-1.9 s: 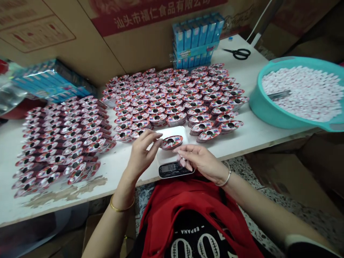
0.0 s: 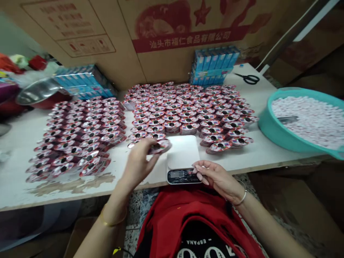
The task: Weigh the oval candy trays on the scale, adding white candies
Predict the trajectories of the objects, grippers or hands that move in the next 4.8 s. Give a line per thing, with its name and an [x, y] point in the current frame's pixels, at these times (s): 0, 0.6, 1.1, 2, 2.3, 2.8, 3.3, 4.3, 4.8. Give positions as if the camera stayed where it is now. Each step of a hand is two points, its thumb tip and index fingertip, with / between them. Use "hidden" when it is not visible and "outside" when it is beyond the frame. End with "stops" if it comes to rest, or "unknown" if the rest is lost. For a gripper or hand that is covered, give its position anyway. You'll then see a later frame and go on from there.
oval candy tray: [160, 147] [182, 147] [182, 147] [182, 147] [182, 147] [183, 146] [184, 147] [121, 106] [127, 106]
handful of white candies: [199, 176] hidden hidden [205, 141] [208, 149] [198, 160] [195, 170] [198, 172] [199, 173]
left hand: [156, 152]/[155, 144] [160, 159]/[159, 149] [153, 169]/[151, 161] [153, 168]/[151, 162] [162, 164]/[159, 153] [178, 146]/[174, 144] [190, 159]/[188, 140] [122, 110]/[122, 106] [112, 140]/[113, 140]
right hand: [197, 166]/[195, 167] [190, 146]/[190, 148] [183, 143]/[183, 147] [204, 137]/[202, 133] [206, 142]/[207, 146] [194, 150]/[194, 155] [195, 155]/[190, 161] unknown

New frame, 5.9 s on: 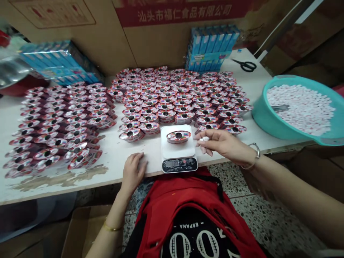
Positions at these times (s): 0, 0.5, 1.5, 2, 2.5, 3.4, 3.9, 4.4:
left hand: [146, 161]/[146, 153] [146, 162]/[145, 156] [176, 137]/[177, 133] [178, 140]/[181, 134] [153, 155]/[154, 152] [153, 160]/[153, 157] [153, 159]/[153, 156] [176, 150]/[168, 132]
right hand: [196, 142]/[195, 141] [180, 135]/[174, 135] unknown

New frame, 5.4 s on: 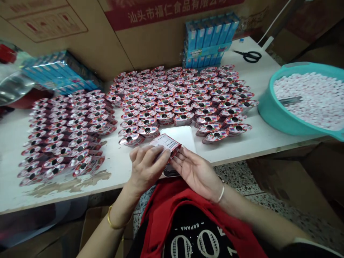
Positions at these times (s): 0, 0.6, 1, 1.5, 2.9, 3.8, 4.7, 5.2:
oval candy tray: [166, 145] [156, 151] [150, 141] [148, 140] stops
handful of white candies: hidden [180, 157] hidden hidden [204, 156] hidden hidden hidden
left hand: [165, 155]/[170, 150] [156, 155]/[152, 146] [149, 146]/[144, 137] [102, 157]/[90, 156] [148, 160]/[148, 158] [148, 163]/[148, 159] [179, 153]/[180, 139] [159, 156]/[158, 146]
right hand: [182, 146]/[176, 142] [180, 148]/[178, 148] [193, 140]/[192, 133] [192, 138]/[194, 135] [203, 147]/[205, 148] [213, 118]/[211, 116] [285, 108]/[288, 114] [282, 112]/[288, 113]

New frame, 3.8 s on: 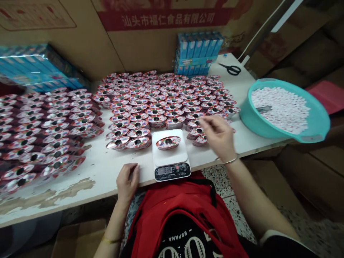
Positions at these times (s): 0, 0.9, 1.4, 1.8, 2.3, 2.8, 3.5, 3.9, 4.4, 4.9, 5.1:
oval candy tray: [168, 142] [172, 141] [169, 142] [169, 142] [169, 142] [169, 142] [169, 142] [169, 142] [132, 159] [117, 153] [117, 153]
left hand: [140, 168]/[139, 163] [172, 155]/[173, 142] [152, 160]/[150, 149] [146, 166]/[145, 159] [146, 166]/[145, 160] [146, 166]/[145, 160] [146, 166]/[145, 161] [155, 164]/[150, 152] [133, 165]/[132, 150] [81, 164]/[68, 159] [65, 173]/[62, 172]
right hand: [205, 122]/[202, 119] [261, 114]/[264, 120] [259, 118]/[264, 119] [259, 107]/[261, 108] [255, 104]/[259, 104] [174, 140]/[170, 141] [174, 137]/[179, 136] [173, 131]/[176, 133] [195, 149]/[194, 147] [180, 164]/[179, 157] [177, 164]/[176, 161]

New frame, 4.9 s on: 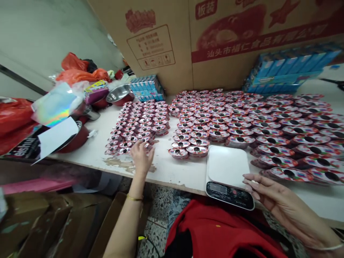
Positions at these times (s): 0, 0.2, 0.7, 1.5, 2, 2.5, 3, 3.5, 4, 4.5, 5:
oval candy tray: [143, 147] [141, 149] [234, 156] stops
left hand: [157, 149]/[151, 143] [146, 152]/[145, 150] [232, 161]/[233, 148] [227, 171]/[229, 154] [237, 171]/[240, 154] [212, 168]/[214, 154] [195, 174]/[194, 164] stops
right hand: [250, 184]/[245, 176] [245, 183]/[240, 180] [259, 184]/[258, 190] outside unknown

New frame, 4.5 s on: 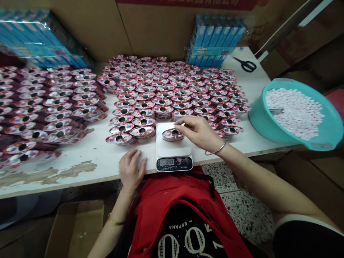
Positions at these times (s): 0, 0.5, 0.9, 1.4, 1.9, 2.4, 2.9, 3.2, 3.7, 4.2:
left hand: [145, 159]/[141, 151] [145, 159]/[141, 151] [145, 159]/[141, 151] [145, 159]/[144, 150] [176, 150]/[179, 133] [146, 159]/[144, 151] stops
right hand: [178, 125]/[176, 128] [187, 147]/[184, 133] [177, 149]/[175, 132] [279, 98]/[295, 86] [270, 123]/[272, 124] [285, 111]/[286, 114] [182, 132]/[176, 131] [191, 125]/[191, 128] [176, 130]/[178, 129] [205, 145]/[204, 152]

